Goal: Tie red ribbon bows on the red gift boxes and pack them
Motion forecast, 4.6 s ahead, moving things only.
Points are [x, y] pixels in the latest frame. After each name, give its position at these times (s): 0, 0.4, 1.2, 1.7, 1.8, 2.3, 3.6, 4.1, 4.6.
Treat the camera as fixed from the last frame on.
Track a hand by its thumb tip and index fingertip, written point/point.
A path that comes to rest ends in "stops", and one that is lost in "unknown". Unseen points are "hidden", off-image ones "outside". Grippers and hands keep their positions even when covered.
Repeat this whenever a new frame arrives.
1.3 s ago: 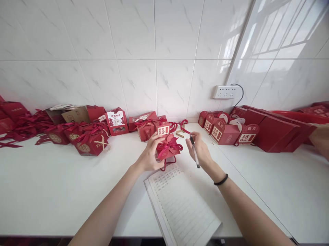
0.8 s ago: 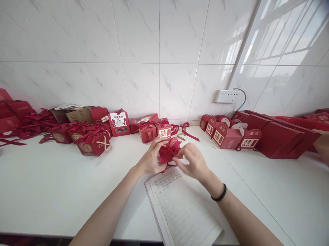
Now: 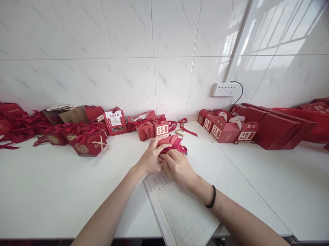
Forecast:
left hand: [163, 159]/[172, 147] [162, 158]/[168, 147] [156, 142]/[160, 139] [156, 144]/[158, 146] [155, 144]/[156, 143] [152, 142]/[153, 139] [166, 150]/[165, 151] stops
right hand: [165, 159]/[160, 159] [164, 160]/[160, 157] [163, 161]/[162, 165] [163, 162]/[162, 165] [163, 162]/[162, 165] [162, 164]/[161, 166] [157, 170]/[155, 174] [157, 173]/[156, 176] [175, 142]/[179, 149]

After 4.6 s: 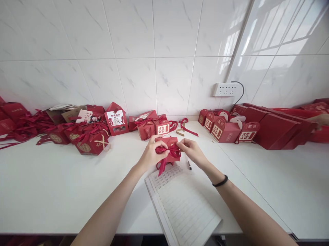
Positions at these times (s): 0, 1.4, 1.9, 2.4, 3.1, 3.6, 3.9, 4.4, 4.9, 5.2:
red gift box with ribbon bow: [169, 151] [163, 150] [162, 149] [165, 149] stops
left hand: [168, 151]/[167, 150] [160, 143]/[161, 144] [158, 143]/[159, 144] [163, 145]/[163, 145] [161, 143]/[162, 146] [156, 141]/[156, 142] [159, 144]/[157, 144] [155, 144]/[158, 141] [158, 146]/[158, 149] [161, 143]/[159, 142]
right hand: [176, 141]/[180, 149] [169, 156]/[179, 161] [175, 165]/[185, 166] [172, 146]/[178, 151] [177, 143]/[179, 146] [174, 147]/[177, 148] [174, 146]/[178, 148] [175, 147]/[178, 148] [177, 140]/[179, 148] [177, 142]/[179, 144]

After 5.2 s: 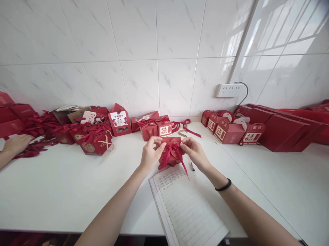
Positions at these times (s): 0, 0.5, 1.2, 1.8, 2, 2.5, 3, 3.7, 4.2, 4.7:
left hand: [164, 143]/[161, 142] [160, 145]/[162, 144] [169, 151]/[168, 143] [167, 148]/[167, 146] [168, 149]/[169, 149] [168, 149]/[169, 148] [168, 147]/[168, 147] [165, 154]/[167, 148] [166, 144]/[166, 148] [166, 143]/[166, 148]
right hand: [179, 142]/[182, 144] [178, 143]/[182, 139] [173, 152]/[176, 138] [164, 166]/[169, 174] [162, 169]/[168, 178] [155, 175]/[164, 186] [177, 146]/[180, 149] [179, 142]/[184, 149] stops

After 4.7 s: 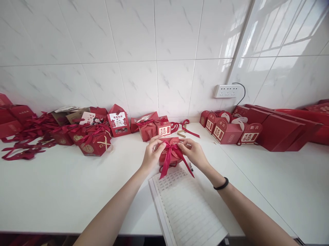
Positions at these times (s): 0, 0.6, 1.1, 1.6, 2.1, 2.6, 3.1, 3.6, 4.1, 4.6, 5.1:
left hand: [165, 143]/[165, 148] [164, 145]/[164, 144] [166, 142]/[167, 143] [166, 145]/[167, 143] [167, 142]/[166, 149] [163, 140]/[164, 143] [161, 140]/[163, 146] [164, 144]/[165, 145] [158, 145]/[159, 149] [159, 146]/[159, 150] [164, 149]/[164, 152]
right hand: [178, 143]/[181, 149] [177, 143]/[181, 149] [178, 143]/[181, 149] [178, 143]/[180, 149] [178, 143]/[181, 149] [179, 143]/[182, 148] [178, 143]/[180, 149] [179, 143]/[182, 148] [178, 142]/[181, 150] [180, 141]/[182, 146] [172, 150]/[180, 136]

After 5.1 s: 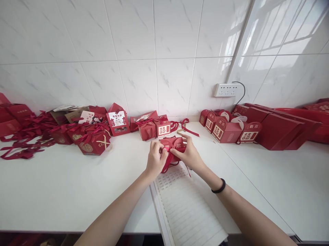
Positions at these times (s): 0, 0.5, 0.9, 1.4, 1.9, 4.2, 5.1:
left hand: [163, 148]/[163, 151] [162, 146]/[163, 147] stops
right hand: [171, 149]/[180, 135] [171, 161]/[175, 132] [176, 157]/[174, 133] [174, 156]/[175, 133] [173, 153]/[176, 131] unknown

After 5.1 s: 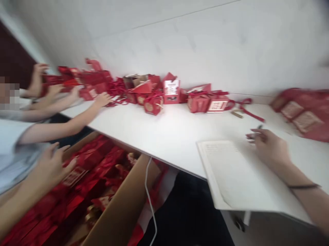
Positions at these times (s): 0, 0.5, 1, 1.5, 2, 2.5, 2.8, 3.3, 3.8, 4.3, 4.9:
clear pen with black grip: [258, 130] [272, 138] [254, 137] [260, 146] [257, 145] [259, 144] [261, 145] [258, 143] [295, 135] [276, 136] [266, 135]
red gift box with bow and cord handle: [198, 103] [198, 103] [198, 103] [198, 103] [198, 103] [198, 103] [198, 103] [198, 103] [198, 103] [197, 100] [208, 110]
left hand: [80, 160]/[77, 148] [226, 133]/[223, 135] [230, 146]/[234, 142] [224, 150]/[232, 143] [223, 149]/[233, 144] [223, 149]/[233, 144] [223, 149]/[233, 144] [225, 150]/[233, 143] [213, 124]/[216, 121] [197, 101]/[186, 95] [209, 115]/[201, 104]
right hand: [256, 131]/[252, 132] [268, 129]/[272, 137] [241, 135]/[245, 142] [226, 143]/[238, 150] [226, 146]/[237, 151] [227, 146]/[239, 151] [228, 146]/[239, 151] [227, 143]/[240, 150] [273, 120]/[260, 131] [259, 121]/[252, 133] [255, 122]/[251, 132]

